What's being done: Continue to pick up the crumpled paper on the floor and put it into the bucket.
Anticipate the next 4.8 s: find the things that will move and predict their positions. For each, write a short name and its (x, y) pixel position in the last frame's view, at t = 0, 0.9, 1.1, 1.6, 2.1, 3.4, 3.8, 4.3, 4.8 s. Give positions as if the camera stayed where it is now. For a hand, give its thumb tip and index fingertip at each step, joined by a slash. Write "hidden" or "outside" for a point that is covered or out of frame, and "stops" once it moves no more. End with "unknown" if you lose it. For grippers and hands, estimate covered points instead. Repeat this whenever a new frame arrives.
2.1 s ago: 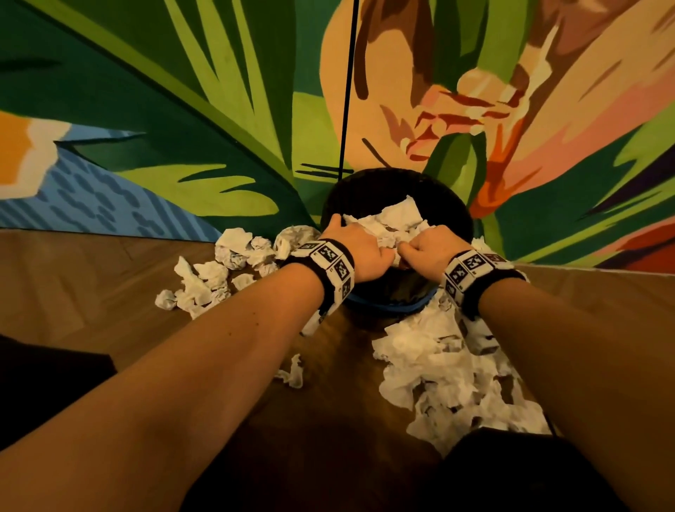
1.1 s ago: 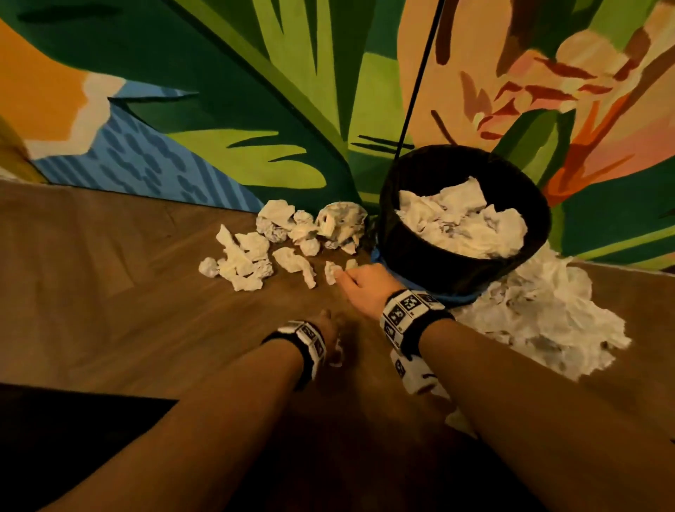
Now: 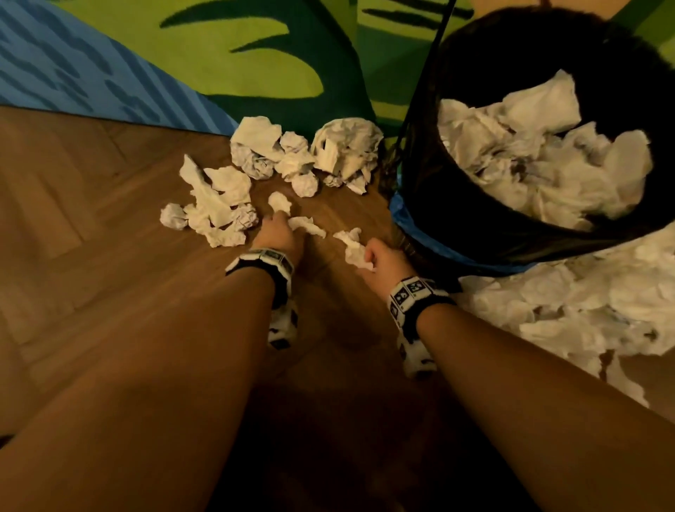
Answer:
flat crumpled paper piece: (230, 183) (230, 183) (230, 183) (230, 183) (230, 183) (230, 183) (230, 183) (230, 183) (318, 213)
small paper wad: (305, 184) (305, 184) (305, 184) (305, 184) (305, 184) (305, 184) (305, 184) (301, 188) (319, 235)
small white paper scrap: (354, 248) (375, 253) (370, 272) (343, 226) (583, 68) hidden hidden hidden hidden
curved paper scrap: (293, 216) hidden hidden (282, 227) outside hidden hidden hidden hidden
ragged crumpled paper: (219, 228) (219, 228) (219, 228) (219, 228) hidden hidden (206, 231) (203, 232) (232, 241)
left hand: (301, 227)/(283, 218) (259, 217)/(232, 190) (263, 231)/(245, 214) (308, 208)/(292, 216) (492, 68)/(501, 16) (266, 156)/(273, 153) (247, 269)/(244, 235) (232, 249)/(228, 230) (275, 263)/(289, 242)
right hand: (360, 268)/(366, 263) (358, 262)/(367, 233) (363, 293)/(354, 252) (322, 227)/(312, 230) (612, 49)/(557, 52) (305, 130)/(287, 94) (312, 235)/(302, 222) (306, 220)/(293, 185) (316, 239)/(311, 238)

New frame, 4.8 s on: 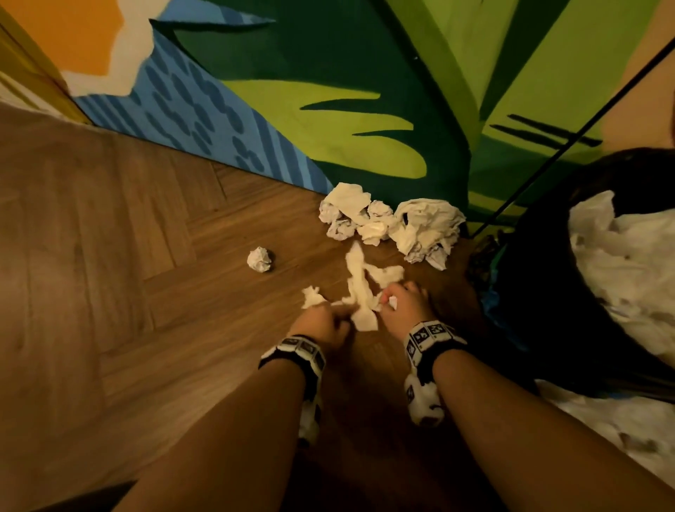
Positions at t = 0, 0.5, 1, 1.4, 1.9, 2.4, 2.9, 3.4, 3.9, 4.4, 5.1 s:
small crumpled paper ball: (259, 259) (261, 257) (293, 279) (367, 316) (380, 328) (548, 169) hidden hidden hidden hidden hidden
long twisted paper strip: (360, 287) (360, 287) (360, 287) (395, 322) (451, 382) outside outside outside hidden hidden hidden
small paper wad: (390, 302) (381, 313) (395, 309) (418, 309) (452, 347) outside outside hidden hidden hidden hidden
ragged crumpled paper: (313, 297) (286, 258) (310, 273) hidden hidden hidden hidden hidden hidden hidden hidden
left hand: (344, 322)/(359, 303) (270, 260)/(253, 248) (304, 280)/(289, 278) (372, 331)/(381, 283) (392, 344)/(390, 340) (607, 192)/(602, 178) outside (663, 312)/(644, 290) (670, 321)/(597, 300) (658, 241)/(626, 249) (341, 284)/(333, 268)
right hand: (386, 305)/(382, 304) (372, 315)/(372, 310) (396, 318)/(382, 313) (411, 318)/(409, 312) (421, 341)/(424, 329) outside/(668, 163) outside (650, 335)/(656, 298) (665, 322)/outside outside (407, 323)/(416, 336)

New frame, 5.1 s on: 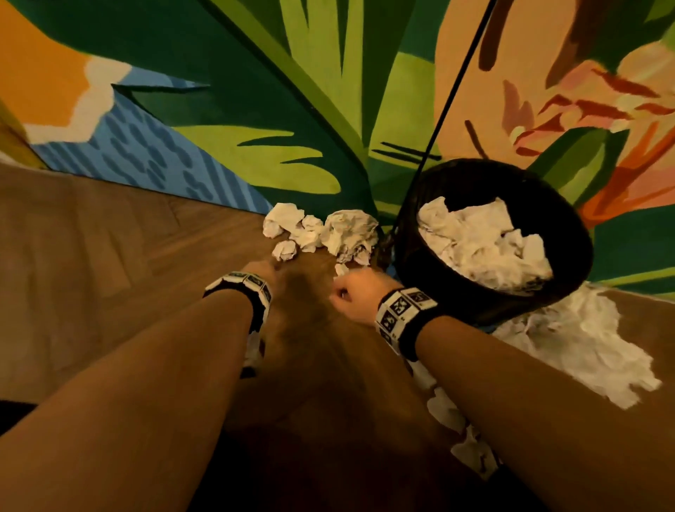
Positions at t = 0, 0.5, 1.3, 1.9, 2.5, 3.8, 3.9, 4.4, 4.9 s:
flat crumpled paper piece: (341, 270) (343, 281) (357, 290) (342, 304) (344, 311) (323, 290) (319, 257) (495, 177) hidden
crumpled paper clump: (308, 233) (308, 233) (308, 233) (313, 234) (304, 251) (291, 273) (289, 251) (397, 193) (477, 233)
left hand: (281, 280)/(275, 269) (305, 280)/(298, 245) (309, 261)/(301, 248) (318, 265)/(317, 254) (315, 270)/(311, 266) (293, 242)/(281, 250) (301, 228)/(281, 232) (422, 134)/(431, 138) (477, 247)/(479, 222)
right hand: (328, 294)/(337, 305) (340, 302)/(330, 278) (359, 285)/(349, 271) (348, 287)/(343, 276) (342, 294)/(348, 291) (313, 292)/(318, 294) (308, 262)/(314, 262) (522, 196)/(514, 172) (516, 263)/(502, 259)

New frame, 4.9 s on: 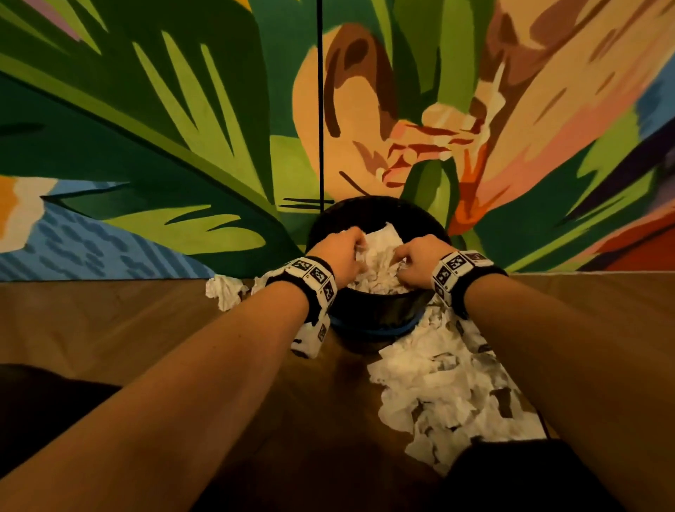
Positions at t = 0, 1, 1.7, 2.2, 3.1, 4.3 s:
large crumpled paper wad: (278, 287) (278, 287) (278, 287) (278, 287) (276, 306) (268, 301)
tight paper ball: (220, 344) (220, 344) (220, 344) (210, 339) (257, 329) hidden
left hand: (366, 264)/(364, 244) (269, 212)/(278, 210) (271, 377)/(270, 352) (236, 346)/(242, 343) (251, 334)/(251, 329) (261, 292)/(267, 283)
right hand: (400, 270)/(392, 269) (313, 221)/(302, 220) (280, 321)/(270, 322) (282, 342)/(267, 328) (296, 351)/(288, 342) (263, 303)/(259, 291)

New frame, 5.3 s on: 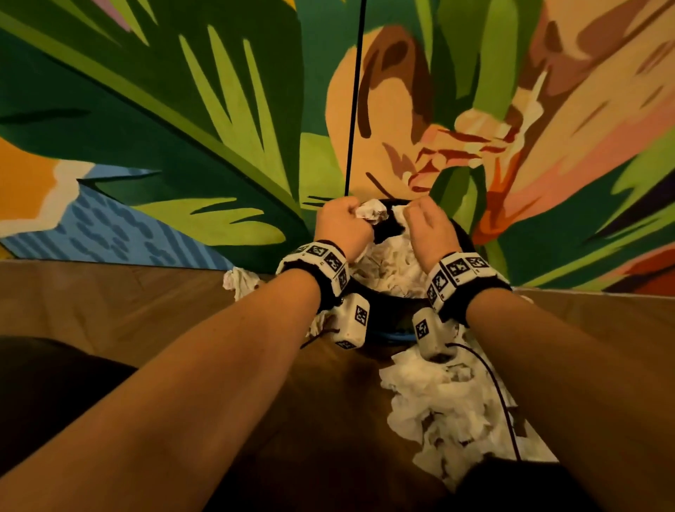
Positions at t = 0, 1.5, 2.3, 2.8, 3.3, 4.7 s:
large crumpled paper wad: (385, 219) (394, 269) stops
folded white tissue: (244, 282) (244, 282) (244, 282) (244, 282) (244, 282) (247, 314)
crumpled white tissue: hidden hidden (303, 316) (303, 316) (302, 345) (295, 347)
left hand: (359, 224)/(352, 222) (380, 266)/(373, 274) (274, 292)/(270, 282) (307, 349)/(312, 329) (265, 315)/(262, 310) (243, 316)/(241, 299)
right hand: (404, 215)/(398, 219) (420, 274)/(404, 275) (269, 277)/(257, 254) (307, 330)/(304, 317) (309, 346)/(306, 334) (303, 337)/(306, 341)

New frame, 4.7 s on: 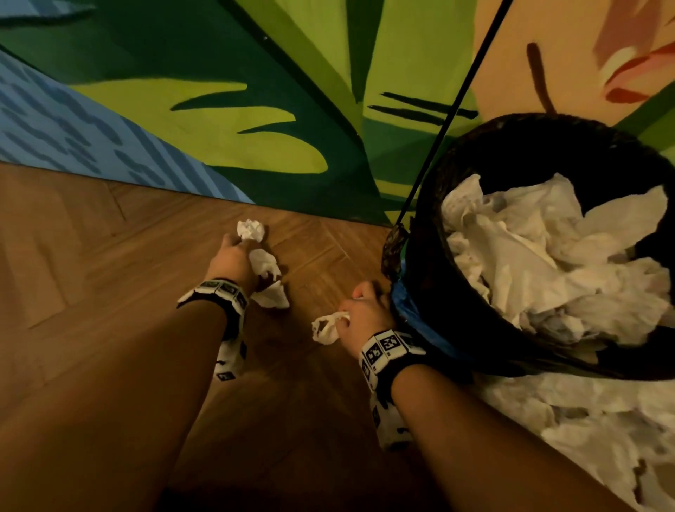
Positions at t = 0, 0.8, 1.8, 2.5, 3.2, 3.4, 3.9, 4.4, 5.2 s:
folded white tissue: (265, 269) (301, 168) (609, 249) hidden hidden hidden hidden hidden hidden
crumpled white tissue: (329, 327) (336, 309) (590, 261) hidden hidden hidden hidden hidden hidden
left hand: (259, 270)/(257, 244) (301, 181)/(297, 165) (600, 264)/(543, 215) (514, 257)/(514, 267) (618, 211)/(580, 206) outside (573, 469)/(563, 454) (520, 442)/(511, 441) (494, 375)/(480, 406)
right hand: (341, 315)/(344, 318) (347, 280)/(319, 276) (583, 271)/(581, 293) (578, 278)/(582, 310) outside outside (629, 479)/(615, 422) (610, 456)/(596, 443) (664, 488)/(673, 440)

